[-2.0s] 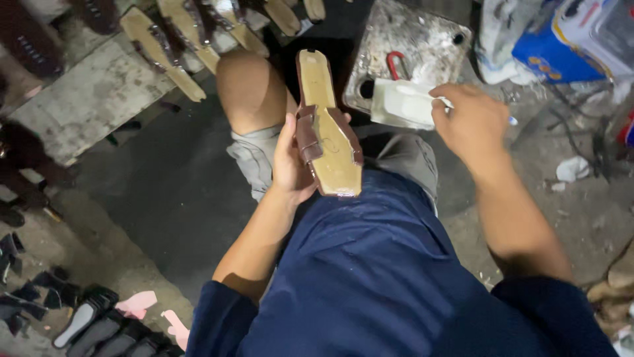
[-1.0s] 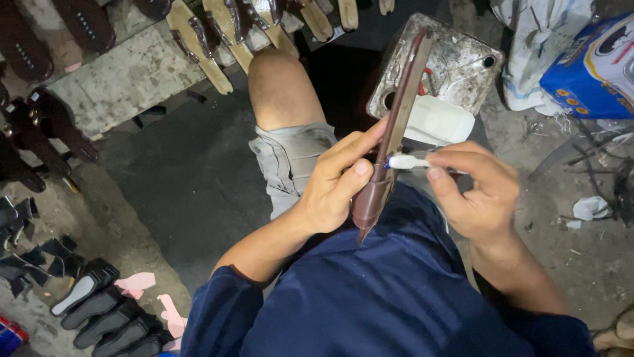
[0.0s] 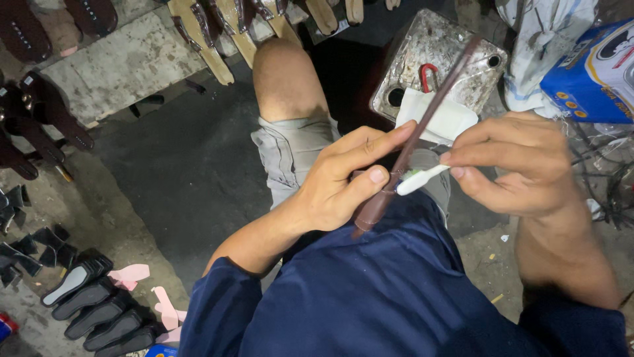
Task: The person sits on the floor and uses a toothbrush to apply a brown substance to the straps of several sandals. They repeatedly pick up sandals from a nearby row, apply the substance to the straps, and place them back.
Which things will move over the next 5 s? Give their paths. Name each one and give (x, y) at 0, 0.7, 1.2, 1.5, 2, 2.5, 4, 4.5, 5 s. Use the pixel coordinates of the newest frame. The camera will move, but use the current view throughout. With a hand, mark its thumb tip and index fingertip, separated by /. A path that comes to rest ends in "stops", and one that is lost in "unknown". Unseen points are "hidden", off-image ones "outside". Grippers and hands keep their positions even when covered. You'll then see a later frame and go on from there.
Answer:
white toothbrush: (434, 172) (411, 188) (409, 193) (482, 118) (476, 158) (431, 156) (421, 188) (460, 140) (426, 63)
brown sandal with tan underside: (412, 144) (386, 125) (384, 125) (368, 129) (368, 120) (397, 137) (386, 128) (378, 129) (353, 131)
left hand: (379, 170)/(399, 129) (357, 137)/(377, 97) (351, 130)/(372, 95) (339, 127)/(357, 103) (347, 141)/(363, 118) (378, 188)/(386, 164) (366, 168)/(380, 138) (352, 173)/(374, 137) (380, 172)/(372, 135)
right hand: (454, 162)/(454, 152) (430, 176)/(432, 170) (431, 181)/(437, 177) (472, 125)/(475, 118) (472, 157)/(477, 153) (440, 163)/(445, 154) (434, 182)/(440, 178) (450, 148)/(448, 142) (427, 124)/(397, 91)

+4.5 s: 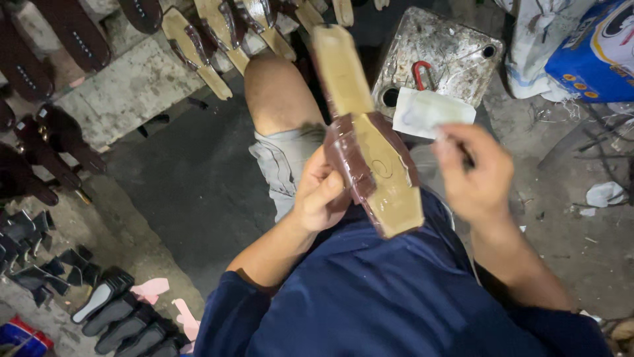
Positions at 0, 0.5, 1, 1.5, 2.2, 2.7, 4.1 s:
white toothbrush: (448, 137) (405, 64) (309, 67) (341, 117) (380, 113) (381, 110) (407, 141)
brown sandal with tan underside: (363, 134) (343, 136) (291, 130) (124, 150) (126, 123) (120, 118) (225, 30)
brown sandal with tan underside: (69, 139) (69, 139) (69, 139) (69, 139) (69, 139) (69, 139) outside
left hand: (340, 180)/(361, 142) (370, 176)/(358, 140) (269, 189)/(187, 153) (192, 135)/(147, 143) (182, 96)/(139, 105) (181, 94)/(138, 103) (86, 181)/(77, 181)
right hand: (439, 145)/(436, 139) (412, 124)/(381, 93) (309, 119)/(297, 96) (328, 112)/(333, 113) (368, 107)/(369, 109) (370, 108)/(370, 114) (392, 136)/(388, 140)

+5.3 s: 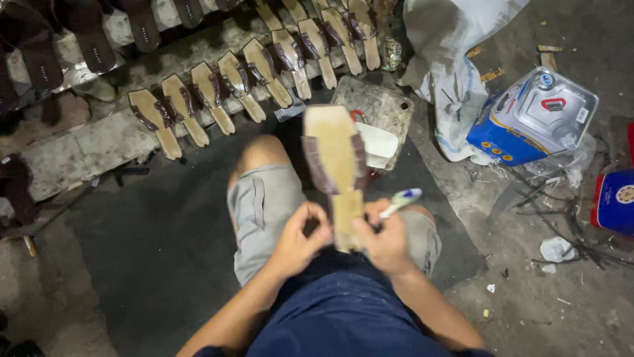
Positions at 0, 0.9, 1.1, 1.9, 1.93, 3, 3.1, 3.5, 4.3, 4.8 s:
white toothbrush: (389, 210) (397, 161) (386, 159) (372, 114) (371, 115) (345, 152) (342, 159) (343, 161) (348, 170) (349, 163)
brown sandal with tan underside: (338, 174) (307, 154) (304, 152) (307, 146) (305, 146) (322, 127) (322, 127) (323, 128) (326, 147) (327, 154)
left hand: (324, 221)/(324, 215) (303, 160)/(293, 135) (307, 165)/(292, 135) (313, 171)/(298, 130) (313, 171)/(297, 130) (328, 170)/(311, 133) (328, 169)/(310, 132) (327, 171)/(310, 131) (325, 182)/(314, 126) (324, 185)/(320, 129)
right hand: (353, 224)/(371, 221) (399, 172)/(400, 167) (390, 166)/(392, 157) (378, 120)/(377, 118) (376, 119)/(376, 117) (350, 159)/(351, 151) (347, 162)/(349, 154) (347, 164)/(349, 157) (354, 172)/(356, 165) (355, 163)/(358, 157)

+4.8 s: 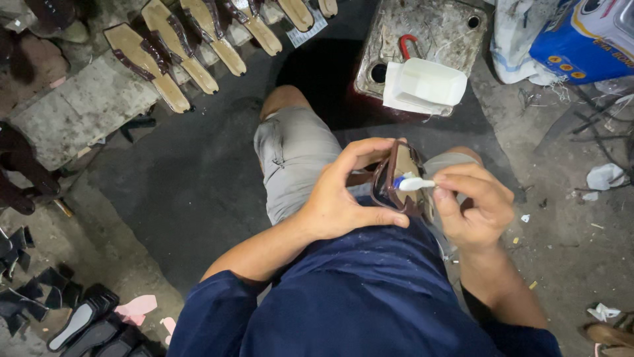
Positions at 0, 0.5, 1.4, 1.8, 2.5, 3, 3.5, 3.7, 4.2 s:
white toothbrush: (428, 183) (435, 177) (484, 204) (444, 77) (417, 177) (412, 198) (419, 164) (421, 166) (416, 197)
brown sandal with tan underside: (402, 180) (415, 205) (413, 207) (353, 171) (376, 184) (378, 190) (391, 216) (391, 216) (383, 189)
left hand: (400, 226)/(390, 143) (403, 234)/(405, 149) (385, 189)/(396, 135) (331, 143)/(348, 130) (360, 172)/(352, 117) (365, 182)/(355, 120) (381, 213)/(381, 140) (380, 214)/(381, 143) (367, 181)/(351, 121)
right hand: (436, 183)/(442, 179) (447, 174)/(452, 170) (489, 178)/(481, 169) (449, 80)/(450, 76) (423, 178)/(425, 168) (421, 191)/(425, 186) (428, 169)/(431, 159) (433, 167)/(435, 158) (424, 196)/(429, 189)

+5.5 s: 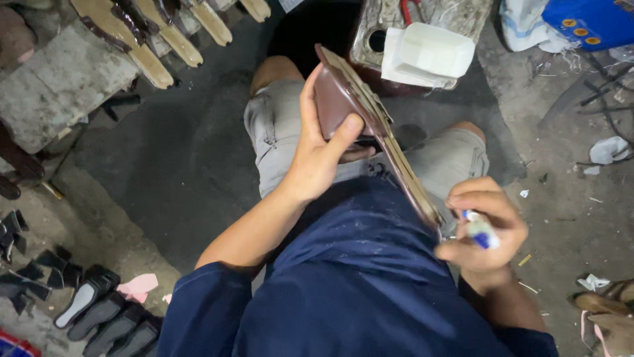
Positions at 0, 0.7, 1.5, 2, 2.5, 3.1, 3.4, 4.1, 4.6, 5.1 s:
white toothbrush: (475, 223) (460, 72) (421, 139) (405, 166) (410, 179) (426, 159) (434, 147) (440, 141) (475, 58) (449, 91)
brown sandal with tan underside: (374, 129) (359, 101) (367, 116) (378, 119) (376, 111) (397, 138) (399, 144) (406, 142) (400, 135) (401, 129)
left hand: (355, 124)/(323, 74) (376, 134)/(346, 72) (369, 135)/(355, 124) (375, 140)/(372, 128) (380, 135)/(369, 113) (401, 183)/(390, 122) (403, 188)/(396, 126) (407, 200)/(401, 119) (371, 158)/(393, 105) (371, 143)/(399, 92)
right hand: (431, 226)/(455, 199) (463, 85)/(466, 74) (432, 144)/(430, 133) (413, 168)/(414, 162) (414, 180)/(417, 172) (433, 160)/(437, 151) (445, 149)/(449, 140) (446, 143)/(452, 134) (483, 75)/(492, 65) (459, 96)/(466, 89)

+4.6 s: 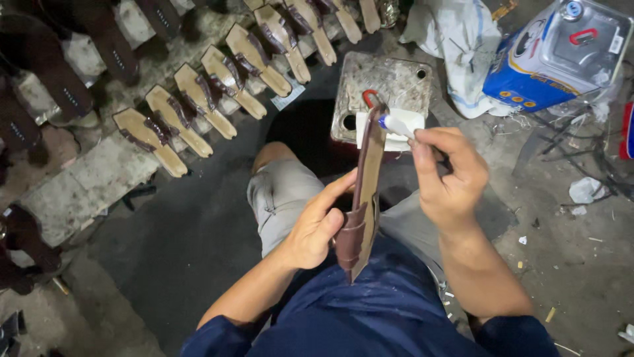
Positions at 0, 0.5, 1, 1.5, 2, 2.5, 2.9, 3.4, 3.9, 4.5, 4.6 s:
white toothbrush: (409, 134) (397, 158) (388, 190) (386, 148) (408, 131) (418, 149) (373, 202) (375, 208) (378, 208) (371, 226) (372, 225)
brown sandal with tan underside: (364, 193) (361, 189) (356, 188) (345, 196) (325, 182) (321, 176) (348, 182) (349, 186) (347, 182) (338, 176) (337, 177)
left hand: (341, 214)/(357, 171) (337, 202)/(358, 162) (332, 200)/(351, 161) (310, 189)/(343, 159) (291, 166)/(335, 168) (296, 175)/(318, 157) (326, 197)/(339, 172) (330, 204)/(342, 171) (327, 195)/(340, 168) (317, 186)/(332, 158) (317, 185)/(331, 158)
right hand: (418, 145)/(422, 138) (405, 160)/(408, 155) (398, 184)/(398, 180) (396, 159)/(395, 152) (405, 138)/(405, 134) (420, 151)/(420, 145) (381, 201)/(383, 195) (382, 205)/(386, 200) (383, 207)/(388, 203) (384, 221)/(384, 218) (385, 220)/(385, 218)

